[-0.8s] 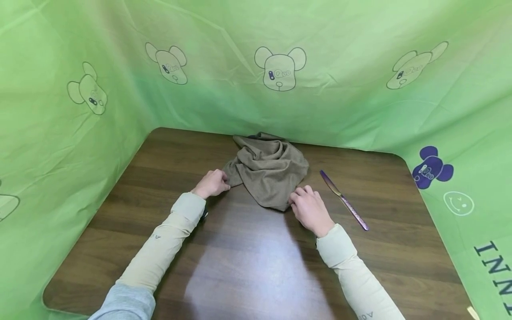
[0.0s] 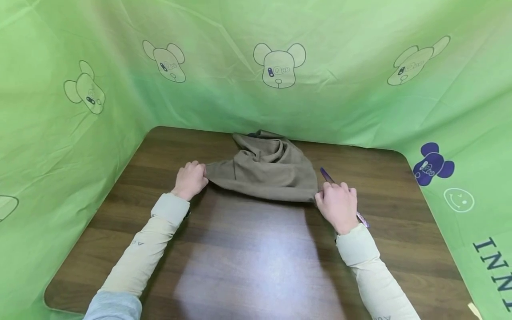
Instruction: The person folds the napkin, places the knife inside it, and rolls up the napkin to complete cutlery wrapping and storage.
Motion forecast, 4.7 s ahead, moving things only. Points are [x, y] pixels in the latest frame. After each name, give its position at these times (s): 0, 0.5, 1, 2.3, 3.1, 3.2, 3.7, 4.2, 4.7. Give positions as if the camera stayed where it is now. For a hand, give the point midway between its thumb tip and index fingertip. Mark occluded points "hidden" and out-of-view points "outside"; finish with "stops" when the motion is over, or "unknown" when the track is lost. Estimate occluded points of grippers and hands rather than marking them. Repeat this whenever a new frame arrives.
brown cloth napkin: [268, 170] [265, 179] [262, 182] [258, 197] [256, 200] [255, 202] [254, 204] [252, 205] [250, 209]
left hand: [206, 179] [215, 176] [229, 175] [228, 166] [219, 180] [217, 179] [216, 169] [214, 177] [209, 178]
right hand: [330, 196] [317, 194] [297, 178] [301, 190] [304, 199] [306, 197] [316, 189] [299, 191] [306, 198]

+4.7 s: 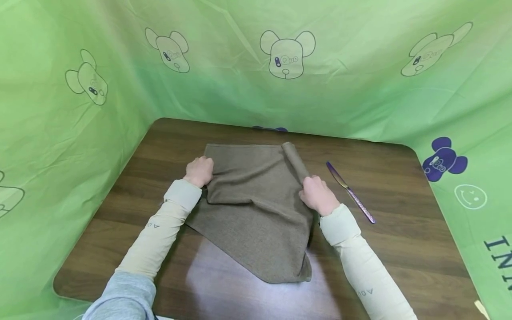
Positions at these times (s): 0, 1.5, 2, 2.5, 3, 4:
brown cloth napkin: [254, 204] [256, 204] [258, 194] [257, 193] stops
left hand: [214, 172] [211, 163] [215, 154] [220, 164] [211, 155] [188, 183]
right hand: [312, 194] [318, 177] [319, 173] [303, 190] [308, 184] [321, 228]

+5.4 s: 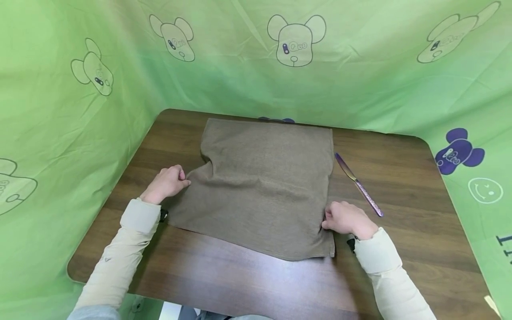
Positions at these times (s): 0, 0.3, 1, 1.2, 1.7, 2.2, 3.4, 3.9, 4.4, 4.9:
left hand: [189, 182] [186, 192] [186, 200] [185, 201] [212, 204] [214, 210] [215, 203] [211, 205] [210, 206] [194, 206]
right hand: [336, 226] [348, 226] [354, 235] [354, 237] [331, 222] [323, 226] [320, 224] [321, 224] [321, 221] [312, 196]

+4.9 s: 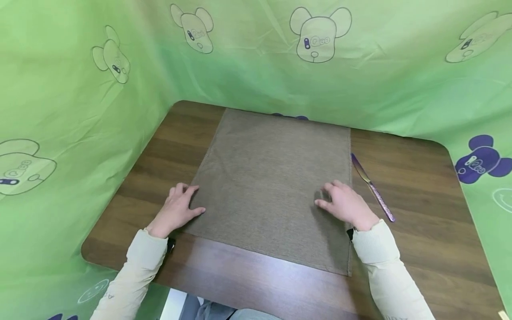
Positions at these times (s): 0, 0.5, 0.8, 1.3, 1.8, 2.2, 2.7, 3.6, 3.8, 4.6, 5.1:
left hand: [205, 199] [184, 217] [184, 222] [182, 219] [189, 204] [184, 199] [182, 192] [193, 179] [197, 176] [220, 163] [234, 155]
right hand: [325, 196] [309, 171] [305, 172] [305, 174] unknown

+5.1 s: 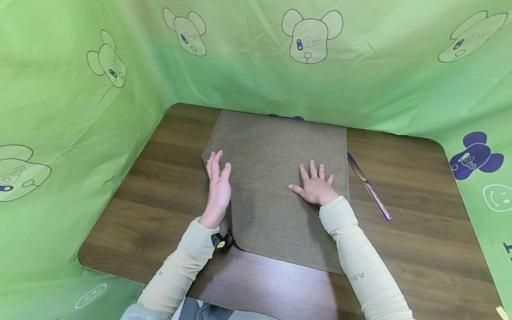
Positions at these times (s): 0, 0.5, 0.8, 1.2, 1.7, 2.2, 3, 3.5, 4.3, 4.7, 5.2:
left hand: [229, 157] [242, 150] [248, 147] [260, 141] [272, 139] [279, 137] [280, 136] [280, 138] [261, 187] [256, 196] [255, 194]

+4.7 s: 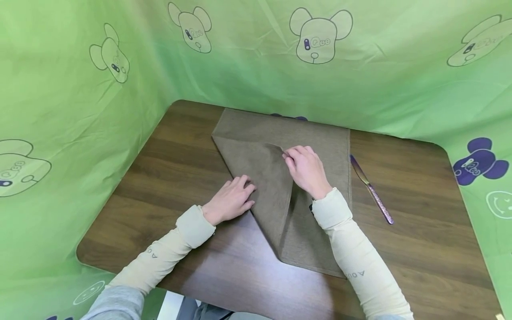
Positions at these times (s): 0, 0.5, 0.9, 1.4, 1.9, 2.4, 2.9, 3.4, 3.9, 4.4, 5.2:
brown cloth napkin: [280, 183] [281, 182] [284, 181] [286, 180] [287, 179] [291, 175] [295, 172] [299, 170] [303, 168] [305, 167] [308, 164]
left hand: [258, 196] [257, 195] [259, 194] [263, 193] [265, 192] [269, 193] [274, 191] [280, 188] [282, 186] [285, 185] [288, 184]
right hand: [291, 155] [296, 150] [301, 145] [308, 152] [315, 146] [324, 132] [332, 125] [339, 120] [346, 115] [352, 113] [359, 109]

